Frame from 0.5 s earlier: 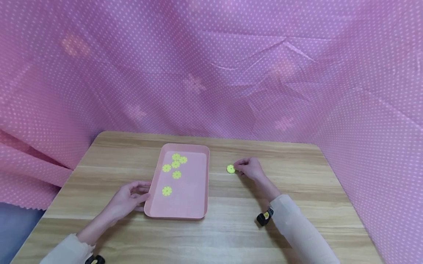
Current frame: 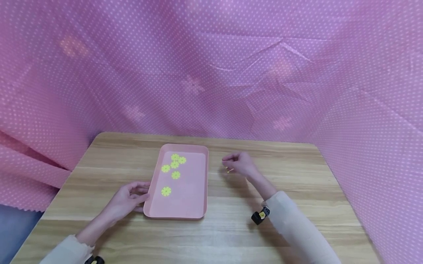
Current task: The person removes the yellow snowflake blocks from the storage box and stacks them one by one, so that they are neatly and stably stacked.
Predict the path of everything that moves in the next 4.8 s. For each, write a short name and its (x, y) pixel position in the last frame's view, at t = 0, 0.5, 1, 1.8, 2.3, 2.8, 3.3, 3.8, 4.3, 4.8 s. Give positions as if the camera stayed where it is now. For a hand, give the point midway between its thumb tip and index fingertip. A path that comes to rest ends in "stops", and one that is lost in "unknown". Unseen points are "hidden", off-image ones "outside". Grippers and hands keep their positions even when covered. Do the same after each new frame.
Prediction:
yellow snowflake block: (166, 191) (166, 191) (166, 191) (166, 191) (165, 191) (167, 191) (172, 190) (181, 183) (200, 172) (221, 165)
right hand: (220, 162) (195, 169) (176, 181) (164, 189) (163, 192) (165, 192) (171, 188) (181, 179) (201, 169) (222, 164)

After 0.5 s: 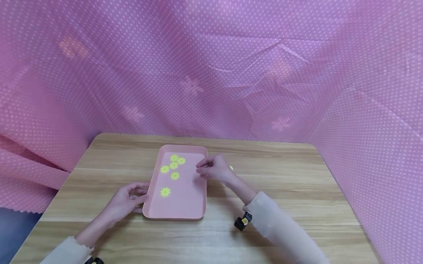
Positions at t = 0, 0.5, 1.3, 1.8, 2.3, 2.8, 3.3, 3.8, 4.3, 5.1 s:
yellow snowflake block: (165, 192) (165, 192) (165, 192) (164, 191) (166, 191) (171, 190) (179, 182) (199, 171) (220, 166) (229, 169)
right hand: (194, 169) (175, 182) (163, 189) (162, 192) (164, 192) (170, 188) (180, 180) (200, 169) (221, 165) (229, 167)

